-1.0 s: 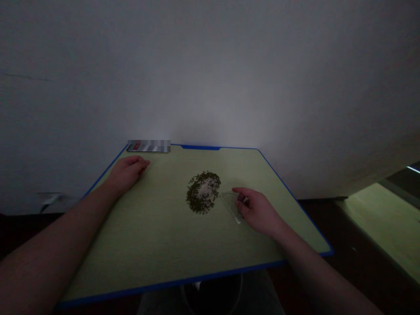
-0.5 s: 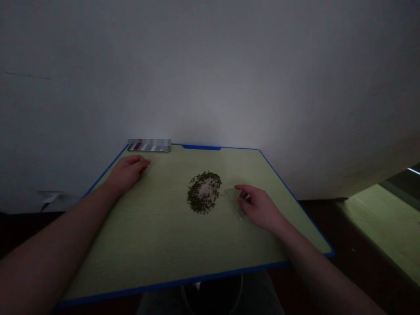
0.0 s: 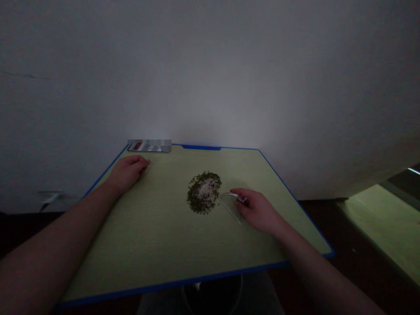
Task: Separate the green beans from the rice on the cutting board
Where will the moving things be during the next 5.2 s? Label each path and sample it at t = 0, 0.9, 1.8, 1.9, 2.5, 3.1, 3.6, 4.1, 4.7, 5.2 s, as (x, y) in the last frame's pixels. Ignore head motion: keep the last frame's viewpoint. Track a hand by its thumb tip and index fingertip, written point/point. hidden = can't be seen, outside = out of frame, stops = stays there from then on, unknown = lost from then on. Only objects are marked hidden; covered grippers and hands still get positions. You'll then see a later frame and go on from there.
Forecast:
clear plastic protractor: (230, 206) (228, 207) (234, 202) (234, 201) (233, 203) (234, 202) (233, 202) (243, 198) (249, 195) (261, 176)
right hand: (238, 202)/(230, 191) (236, 204)/(227, 193) (240, 199)/(233, 189) (242, 199)/(235, 189) (240, 199)/(232, 189) (241, 199)/(234, 189) (239, 199)/(231, 189) (250, 196)/(243, 186) (256, 194)/(251, 185) (264, 178)/(261, 176)

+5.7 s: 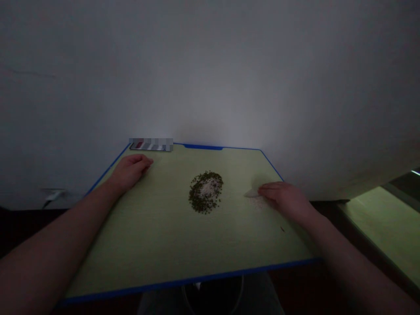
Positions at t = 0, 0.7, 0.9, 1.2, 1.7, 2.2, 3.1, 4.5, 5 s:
clear plastic protractor: (255, 192) (227, 202) (227, 208) (240, 201) (253, 204) (238, 192) (231, 195) (232, 218) (228, 210)
right hand: (266, 195)/(256, 194) (238, 208)/(226, 202) (239, 212)/(227, 209) (251, 208)/(241, 203) (268, 212)/(257, 205) (246, 197)/(238, 194) (241, 199)/(233, 199) (244, 220)/(234, 222) (239, 215)/(232, 217)

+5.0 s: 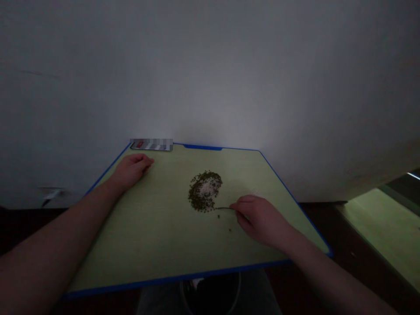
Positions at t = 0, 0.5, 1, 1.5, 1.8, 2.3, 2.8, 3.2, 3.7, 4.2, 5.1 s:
clear plastic protractor: (227, 208) (225, 210) (230, 215) (225, 215) (237, 206) (226, 203) (229, 196) (227, 198) (247, 194) (223, 195) (229, 210)
right hand: (237, 213)/(231, 214) (236, 213)/(227, 213) (241, 219)/(231, 217) (236, 222)/(225, 217) (243, 215)/(235, 208) (236, 212)/(228, 208) (237, 192)/(230, 195) (235, 194)/(229, 197) (256, 193)/(248, 196) (233, 192)/(225, 194) (241, 215)/(231, 216)

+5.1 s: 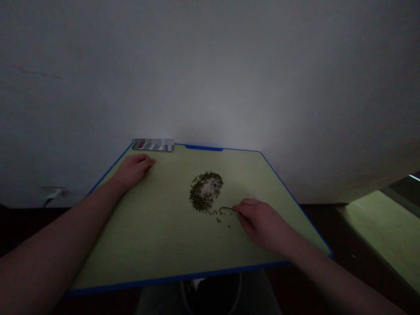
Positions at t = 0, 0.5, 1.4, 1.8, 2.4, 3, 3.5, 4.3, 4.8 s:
clear plastic protractor: (230, 211) (229, 207) (237, 232) (234, 254) (192, 226) (225, 259) (232, 220) (228, 224) (235, 248)
right hand: (242, 216)/(232, 217) (240, 212)/(227, 210) (248, 230)/(237, 227) (246, 246)/(231, 247) (204, 221)/(191, 220) (237, 251)/(223, 252) (242, 216)/(232, 216) (240, 220)/(230, 222) (248, 243)/(235, 245)

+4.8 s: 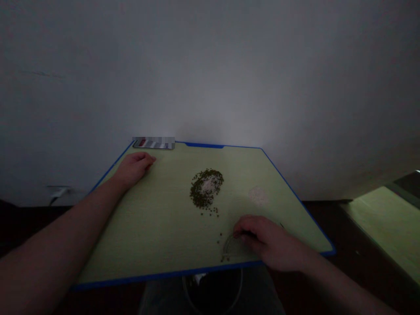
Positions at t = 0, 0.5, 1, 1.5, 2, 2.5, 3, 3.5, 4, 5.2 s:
clear plastic protractor: (236, 244) (239, 254) (227, 242) (235, 256) (224, 243) (231, 253) (222, 201) (227, 213) (232, 228) (233, 217)
right hand: (248, 239)/(235, 240) (252, 246)/(240, 249) (240, 236)/(228, 239) (246, 243)/(234, 248) (235, 236)/(223, 238) (243, 249)/(231, 252) (235, 199)/(224, 200) (238, 211)/(227, 211) (242, 224)/(230, 224) (242, 219)/(233, 215)

